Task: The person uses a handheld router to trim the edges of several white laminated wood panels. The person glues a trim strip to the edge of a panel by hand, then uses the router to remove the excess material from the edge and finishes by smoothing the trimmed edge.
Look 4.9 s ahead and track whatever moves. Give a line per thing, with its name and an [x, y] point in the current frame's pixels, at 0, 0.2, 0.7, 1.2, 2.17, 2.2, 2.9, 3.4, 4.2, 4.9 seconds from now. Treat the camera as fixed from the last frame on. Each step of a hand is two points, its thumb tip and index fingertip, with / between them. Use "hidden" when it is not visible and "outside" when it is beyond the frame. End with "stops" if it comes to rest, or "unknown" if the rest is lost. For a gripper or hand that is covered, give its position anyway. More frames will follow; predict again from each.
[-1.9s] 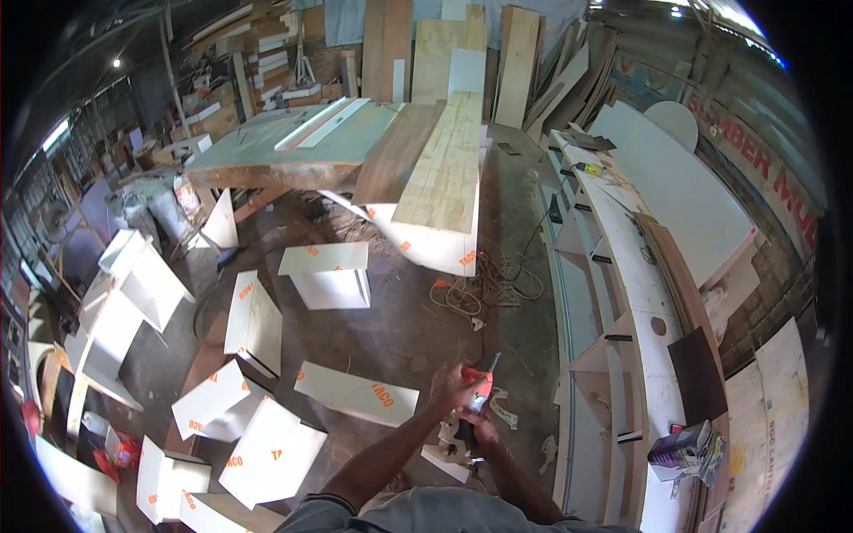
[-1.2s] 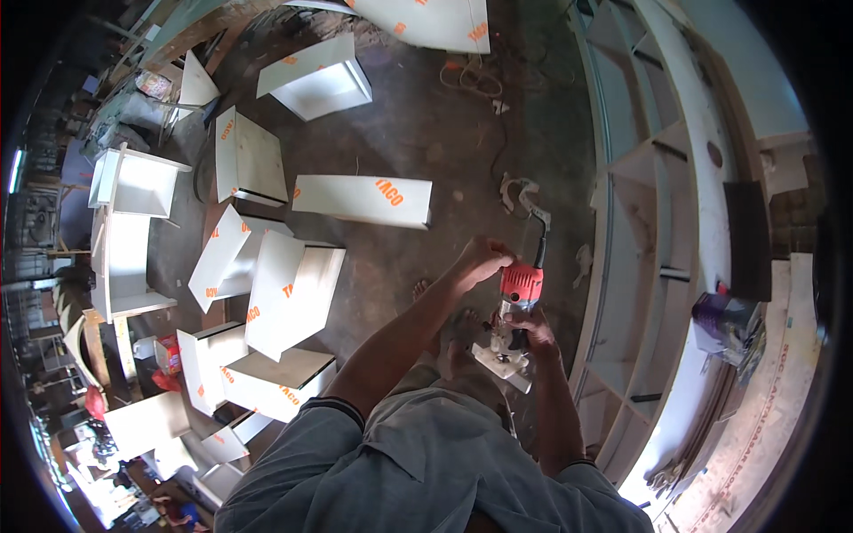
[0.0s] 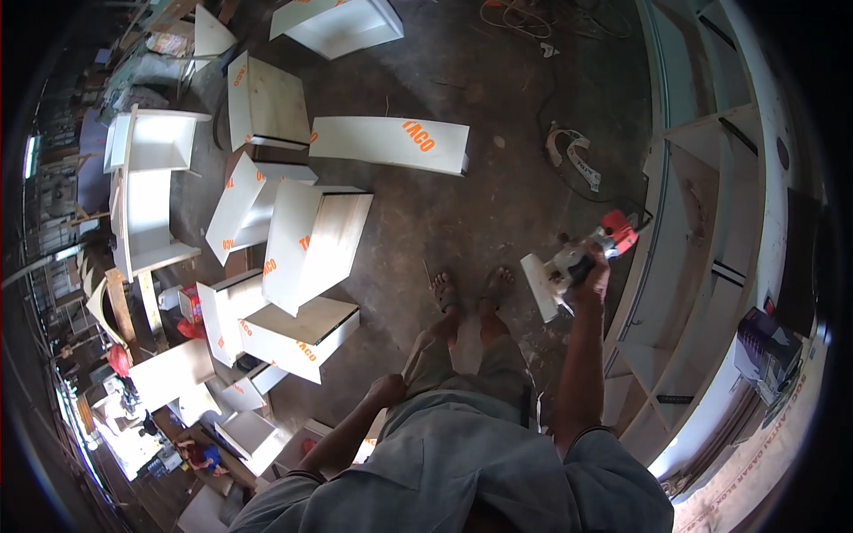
red handheld trim router: [586, 256] [594, 260] [567, 233] [526, 200] [498, 173] [495, 172] [466, 172] [484, 167] [485, 165] [471, 174]
wooden drawer with white TACO laminate front: [389, 144] [389, 144] [389, 144] [389, 144] [396, 127] [397, 128] [392, 144] [391, 157] [396, 152] [396, 152]
left hand: [407, 381]/[397, 385] [392, 405]/[393, 400] [402, 291]/[397, 291] [425, 118]/[411, 111] [440, 115]/[418, 112] [439, 114]/[418, 110] [440, 113]/[431, 107] [442, 116]/[431, 113] stops
right hand: [589, 240]/[582, 236] [602, 240]/[594, 237] [563, 223]/[563, 216] [523, 195]/[528, 191] [488, 169]/[500, 161] [482, 168]/[495, 160] [454, 165]/[463, 155] [484, 164]/[468, 154] [484, 160]/[470, 150] [458, 166]/[467, 155]

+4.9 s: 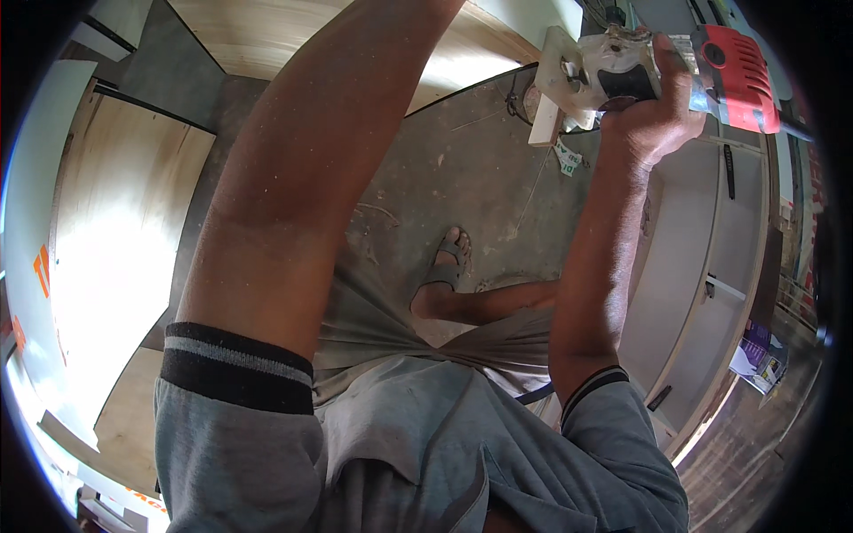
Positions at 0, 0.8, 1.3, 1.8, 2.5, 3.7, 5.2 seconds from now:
red handheld trim router: [660, 77] [677, 73] [681, 71] [688, 69] [685, 56] [674, 36] [673, 23]
wooden drawer with white TACO laminate front: [313, 27] outside outside outside outside [355, 0] [369, 5]
right hand: [665, 45]/[666, 38] [671, 47]/[673, 36] [674, 43]/[675, 32] [677, 40]/[677, 32] [679, 29]/[689, 29] [672, 10]/[688, 16] outside/[691, 4]

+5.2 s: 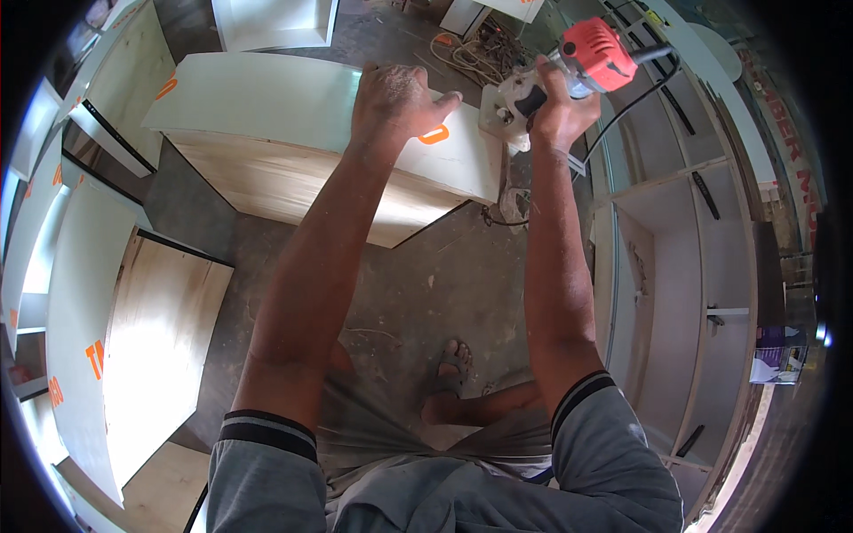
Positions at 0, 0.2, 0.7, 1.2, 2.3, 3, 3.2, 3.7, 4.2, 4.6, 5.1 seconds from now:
red handheld trim router: [554, 83] [558, 79] [655, 237] [660, 264] [675, 282] [664, 267] [667, 268] [672, 267] [665, 261] [658, 247] [618, 218]
wooden drawer with white TACO laminate front: [327, 144] [328, 147] [345, 151] [355, 139] [374, 167] [383, 167] [376, 161] [410, 136] [477, 114] [453, 106] [453, 106]
left hand: [457, 97]/[413, 87] [459, 95]/[410, 82] [442, 79]/[408, 62] [447, 91]/[424, 68] [468, 114]/[448, 95] [471, 151]/[463, 97] [481, 107]/[445, 96] [494, 145]/[462, 137] [504, 199]/[488, 180] [474, 82]/[423, 58] [469, 80]/[398, 65]
right hand: [545, 57]/[566, 54] [555, 52]/[573, 52] [662, 214]/[662, 208] [674, 249]/[671, 239] [690, 265]/[688, 260] [675, 249]/[664, 247] [678, 250]/[665, 245] [682, 256]/[674, 251] [670, 248]/[665, 240] [653, 239]/[650, 227] [600, 209]/[607, 184]

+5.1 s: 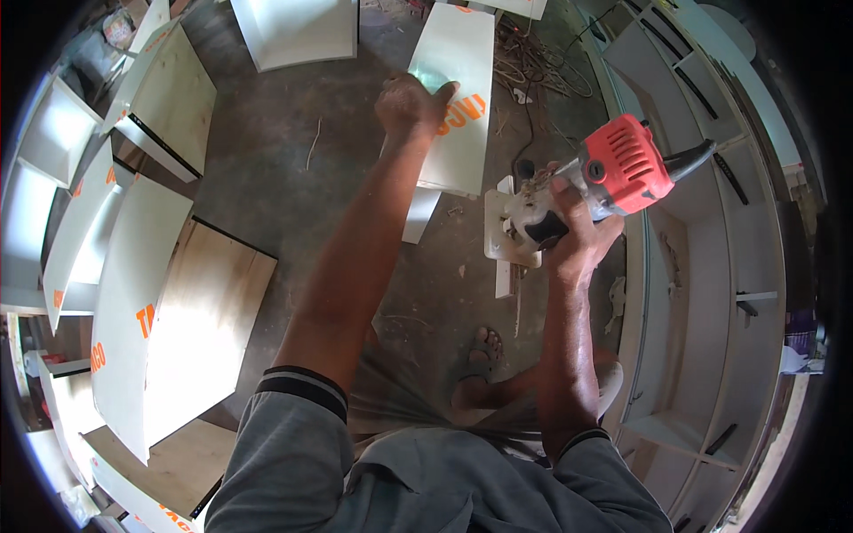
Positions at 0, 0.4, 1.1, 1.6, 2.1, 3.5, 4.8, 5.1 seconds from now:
red handheld trim router: [581, 191] [549, 166] [533, 168] [560, 193] [576, 197] [602, 196] [619, 142] [615, 127]
wooden drawer with white TACO laminate front: [449, 109] [452, 114] [469, 135] [491, 139] [499, 138] [507, 185] [504, 230] [504, 222]
left hand: [459, 85]/[398, 80] [453, 83]/[402, 75] [452, 81]/[439, 84] [474, 99]/[452, 97] [480, 100]/[444, 83] [514, 156]/[470, 137] [497, 218]/[460, 204] [520, 235]/[460, 200]
right hand: [558, 183]/[571, 161] [520, 157]/[542, 139] [506, 146]/[526, 127] [539, 172]/[555, 158] [556, 177]/[570, 166] [590, 171]/[616, 162] [598, 130]/[629, 127] [592, 117]/[626, 118]

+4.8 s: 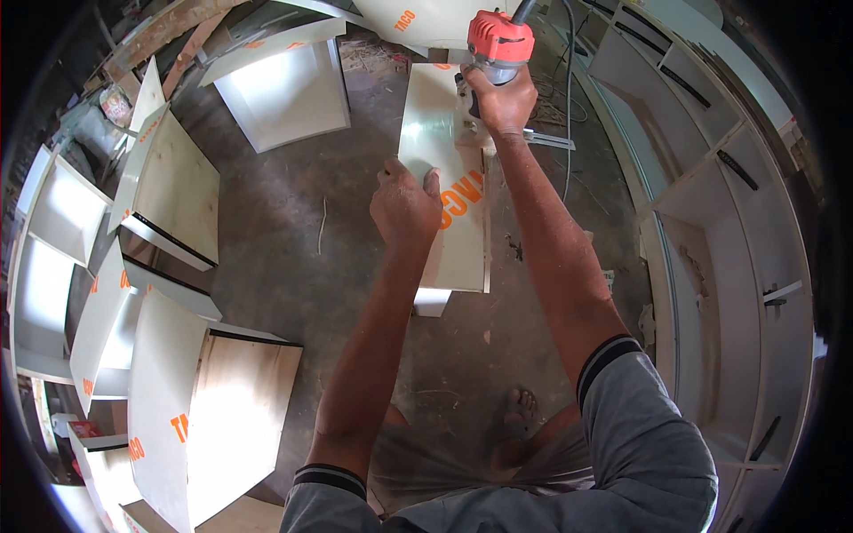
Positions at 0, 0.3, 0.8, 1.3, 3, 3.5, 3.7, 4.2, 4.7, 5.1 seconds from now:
red handheld trim router: [493, 69] [488, 64] [482, 65] [522, 103] [530, 115] [523, 88] [521, 84] [518, 79] [516, 73] [517, 71]
wooden drawer with white TACO laminate front: [445, 180] [440, 170] [432, 163] [448, 206] [457, 271] [456, 270] [455, 269] [457, 268] [456, 262] [456, 260]
left hand: [434, 171]/[399, 169] [458, 177]/[397, 164] [474, 217]/[413, 157] [490, 277]/[431, 201] [428, 164]/[415, 177] stops
right hand: [466, 65]/[498, 59] [461, 62]/[497, 57] [454, 66]/[490, 63] [492, 98]/[534, 100] [492, 109]/[532, 101] [490, 79]/[525, 76] [488, 74]/[523, 74] [490, 69]/[519, 69] [488, 64]/[519, 65] [488, 61]/[519, 64]

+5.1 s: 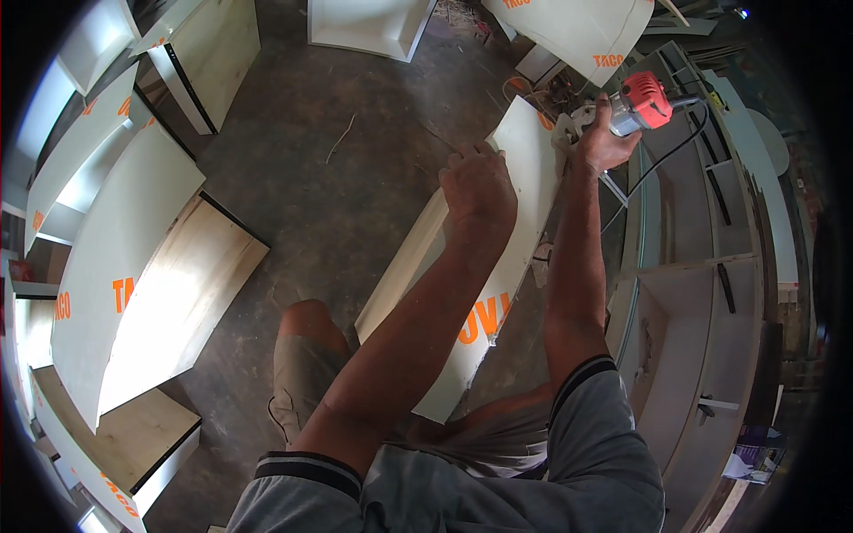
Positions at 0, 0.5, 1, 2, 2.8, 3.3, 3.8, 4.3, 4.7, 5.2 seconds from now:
red handheld trim router: [618, 117] [618, 111] [687, 262] [684, 333] [655, 304] [635, 256] [617, 238] [616, 231] [620, 222] [625, 211]
wooden drawer with white TACO laminate front: [476, 256] [479, 255] [458, 230] [422, 218] [424, 155] [412, 154] [401, 151] [407, 168] stops
left hand: [500, 155]/[478, 153] [499, 152]/[477, 154] [537, 201]/[494, 129] [491, 170]/[476, 109] [520, 147]/[490, 115] [530, 139]/[500, 115] [535, 144]/[514, 114] [534, 143]/[522, 111] [532, 146]/[517, 115] [527, 152]/[507, 128]
right hand: [601, 93]/[623, 111] [602, 89]/[625, 110] [688, 242]/[700, 252] [689, 321]/[688, 322] [650, 293]/[655, 290] [622, 235]/[641, 236] [604, 216]/[627, 214] [603, 208]/[626, 205] [602, 200]/[625, 198] [609, 191]/[632, 190]

